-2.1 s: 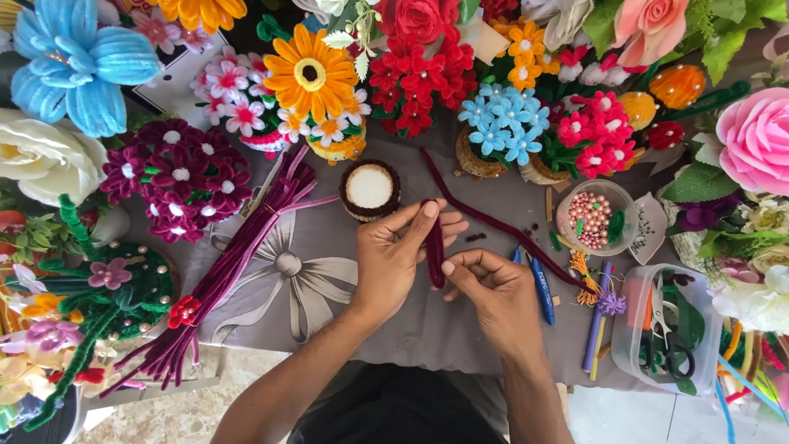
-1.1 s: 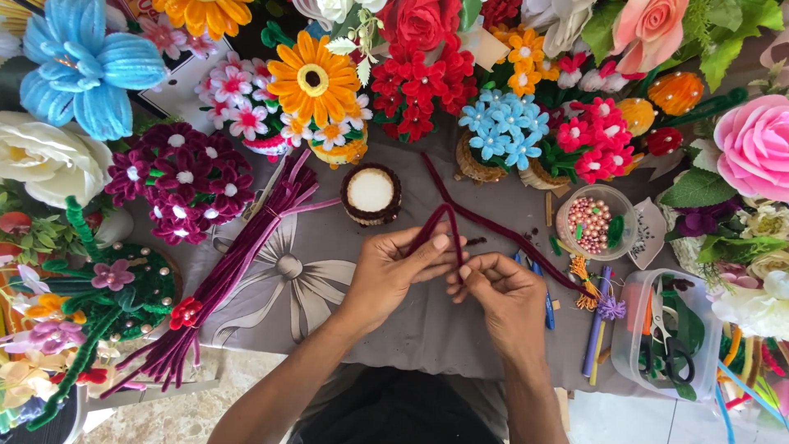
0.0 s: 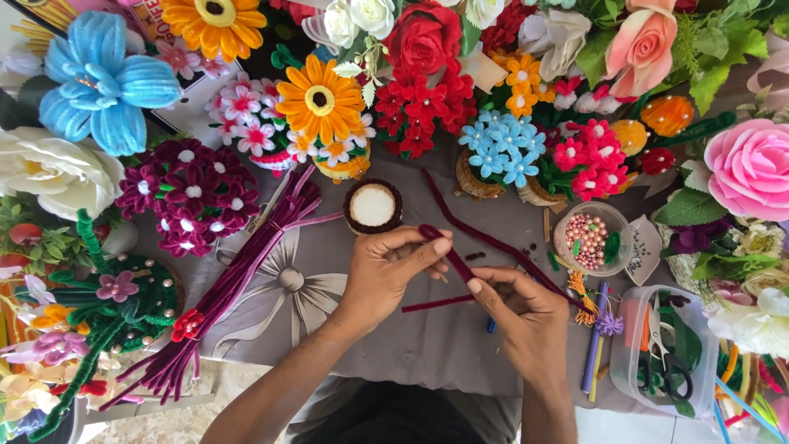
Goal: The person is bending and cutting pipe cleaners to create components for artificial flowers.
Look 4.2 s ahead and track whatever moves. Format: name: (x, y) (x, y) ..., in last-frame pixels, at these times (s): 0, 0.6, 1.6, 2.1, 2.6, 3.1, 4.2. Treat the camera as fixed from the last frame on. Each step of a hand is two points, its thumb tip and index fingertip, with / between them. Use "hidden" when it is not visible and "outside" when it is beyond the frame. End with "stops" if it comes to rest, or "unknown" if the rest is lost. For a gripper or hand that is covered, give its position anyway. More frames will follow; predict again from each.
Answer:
folded burgundy pipe cleaner: (456, 261) (456, 266) (453, 267) (449, 270) (450, 271) (456, 280) (441, 259)
left hand: (444, 246)/(450, 244) (448, 253)/(450, 241) (450, 247)/(453, 243) (445, 248)/(449, 243) (447, 242)/(449, 239) (442, 256)/(457, 238) (414, 240)/(424, 225)
right hand: (475, 284)/(473, 271) (464, 271)/(461, 270) (461, 259)/(457, 261) (456, 262)/(453, 270) (455, 260)/(450, 259) (454, 271)/(448, 275) (456, 276)/(454, 264)

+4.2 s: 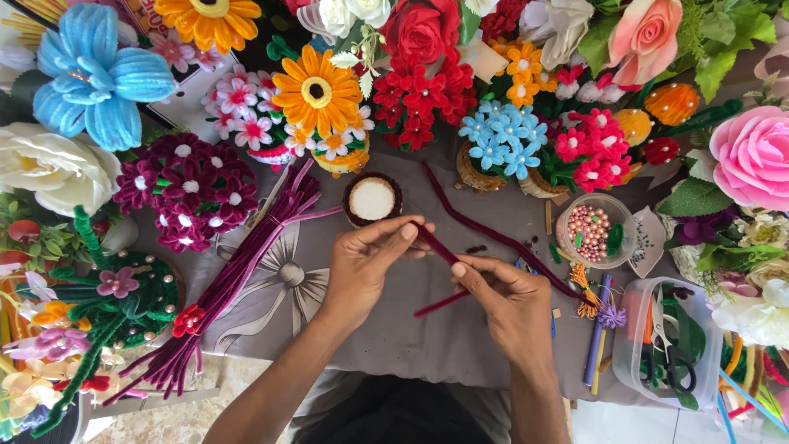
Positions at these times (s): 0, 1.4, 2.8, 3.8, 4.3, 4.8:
folded burgundy pipe cleaner: (441, 252) (438, 282) (444, 280) (440, 279) (438, 276) (445, 274)
left hand: (413, 233)/(424, 217) (446, 287)/(447, 291) (454, 269)/(459, 266) (454, 260)/(456, 259) (446, 252)/(452, 251) (447, 254)/(450, 243)
right hand: (456, 268)/(454, 256) (463, 286)/(459, 267) (464, 268)/(463, 256) (463, 262)/(461, 259) (452, 269)/(455, 259) (450, 267)/(455, 257)

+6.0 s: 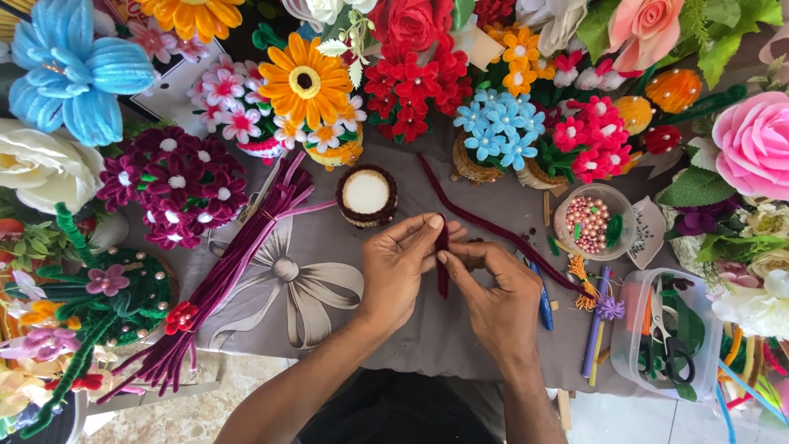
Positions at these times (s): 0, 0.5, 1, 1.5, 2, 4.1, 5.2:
folded burgundy pipe cleaner: (441, 254) (442, 249) (440, 250) (440, 255) (439, 253) (431, 264) (440, 285)
left hand: (445, 219)/(447, 211) (438, 214)/(444, 209) (441, 233)/(453, 223) (439, 236)/(450, 225) (434, 232)/(446, 224) unknown
right hand: (445, 252)/(447, 246) (443, 267)/(439, 266) (448, 279)/(442, 280) (444, 286)/(444, 287) (444, 288)/(444, 283) (447, 299)/(456, 281) (451, 305)/(452, 277)

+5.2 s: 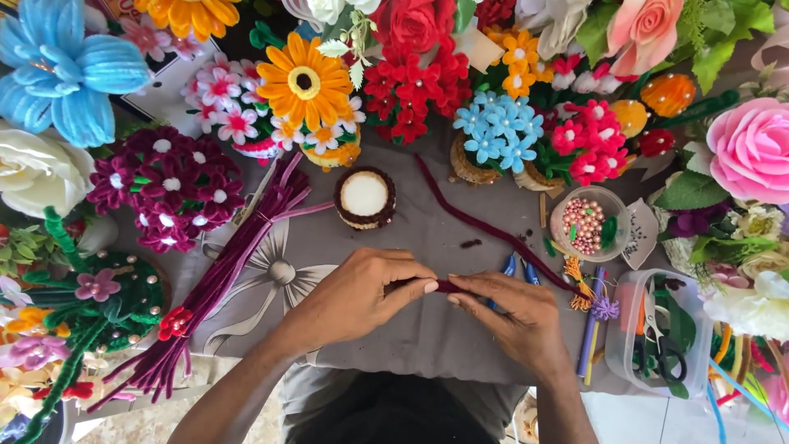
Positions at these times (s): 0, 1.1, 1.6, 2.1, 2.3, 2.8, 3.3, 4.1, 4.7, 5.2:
folded burgundy pipe cleaner: (441, 286) (412, 281) (434, 277) (434, 271) (437, 269) (433, 245) (430, 241) (424, 248) (426, 252) (424, 242)
blue-handled wire cutters: (518, 271) (518, 271) (520, 272) (525, 286) (540, 275) (498, 280) (474, 277) (471, 280) (470, 284) (466, 287)
long wavy burgundy pipe cleaner: (491, 229) (491, 229) (491, 229) (469, 226) (498, 220) stops
left hand: (432, 285)/(440, 286) (427, 281)/(432, 281) (440, 272)/(442, 282) (446, 269)/(448, 277) (450, 269)/(455, 276) (444, 247)/(450, 238) (446, 242)/(452, 234) (445, 247)/(448, 228) (443, 249)/(447, 236) (437, 242)/(439, 231)
right hand: (452, 306)/(453, 278) (473, 298)/(506, 270) (496, 299)/(541, 274) (543, 301)/(527, 282) (563, 293)/(534, 282) (522, 295)/(483, 276) (494, 287)/(460, 270) (490, 285)/(457, 284) (483, 285)/(451, 292) (479, 292)/(451, 307)

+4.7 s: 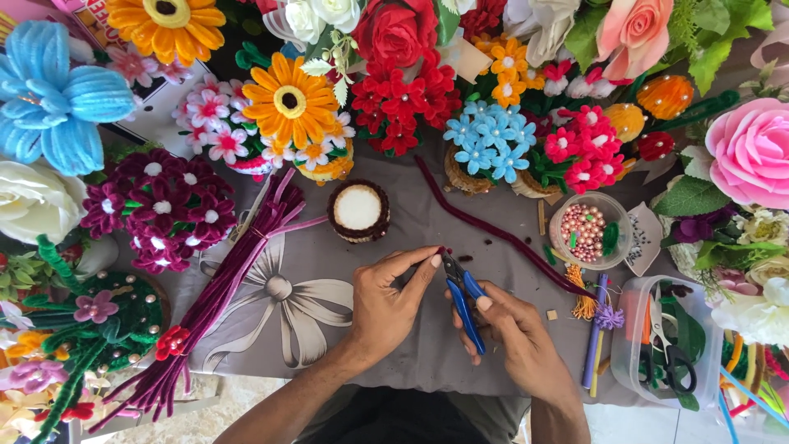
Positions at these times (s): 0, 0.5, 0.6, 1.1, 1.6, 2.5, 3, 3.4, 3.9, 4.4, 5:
folded burgundy pipe cleaner: (419, 264) (418, 254) (419, 263) (428, 259) (429, 266) (399, 274) (425, 305) (421, 292) (419, 280) (419, 267) (419, 271)
blue-handled wire cutters: (464, 296) (460, 299) (463, 299) (488, 285) (489, 280) (489, 280) (489, 280) (489, 280) (487, 283) (469, 299) (467, 301)
left hand: (436, 261)/(440, 247) (430, 253)/(433, 241) (423, 248)/(425, 238) (412, 243)/(414, 237) (415, 258)/(417, 245) (380, 263)/(378, 253) (426, 317)/(432, 299) (433, 296)/(433, 295) (431, 281)/(435, 281) (436, 264)/(440, 257) (438, 269)/(442, 260)
right hand: (478, 296)/(446, 304) (474, 304)/(447, 319) (478, 308)/(456, 309) (478, 306)/(499, 264) (454, 298)/(455, 291) (432, 292)/(428, 291) (442, 310)/(440, 305) (471, 308)/(501, 267) (484, 313)/(521, 278) (494, 316)/(455, 312) (492, 305)/(450, 305)

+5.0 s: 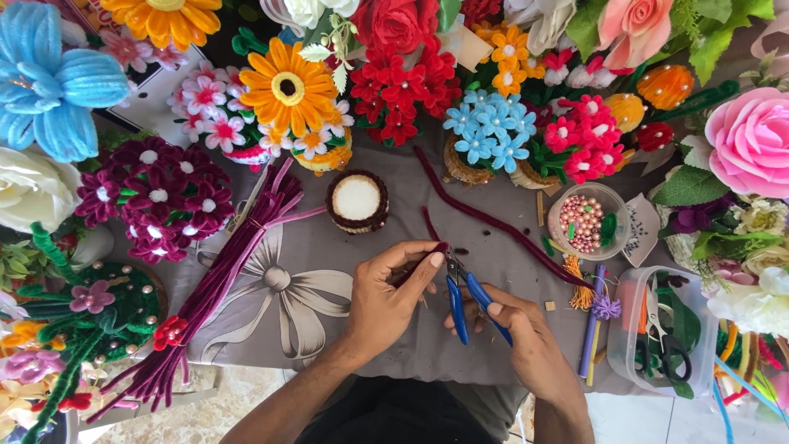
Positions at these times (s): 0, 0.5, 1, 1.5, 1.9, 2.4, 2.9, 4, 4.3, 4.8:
blue-handled wire cutters: (466, 292) (464, 292) (465, 292) (466, 293) (465, 296) (464, 298) (464, 298) (469, 305) (471, 306) (475, 310)
left hand: (437, 260)/(441, 252) (437, 261)/(441, 251) (438, 263)/(441, 249) (437, 267)/(441, 248) (435, 258)/(443, 263) (433, 261)/(442, 260) (434, 264)/(442, 257) (437, 270)/(447, 265) (439, 271)/(449, 266) (433, 264)/(440, 266)
right hand: (491, 296)/(449, 296) (491, 295)/(448, 296) (490, 291)/(445, 295) (490, 291)/(450, 316) (488, 293)/(450, 317) (488, 295)/(447, 317) (488, 294)/(448, 316) (493, 300)/(453, 325) (493, 300)/(457, 333) (493, 313)/(469, 326)

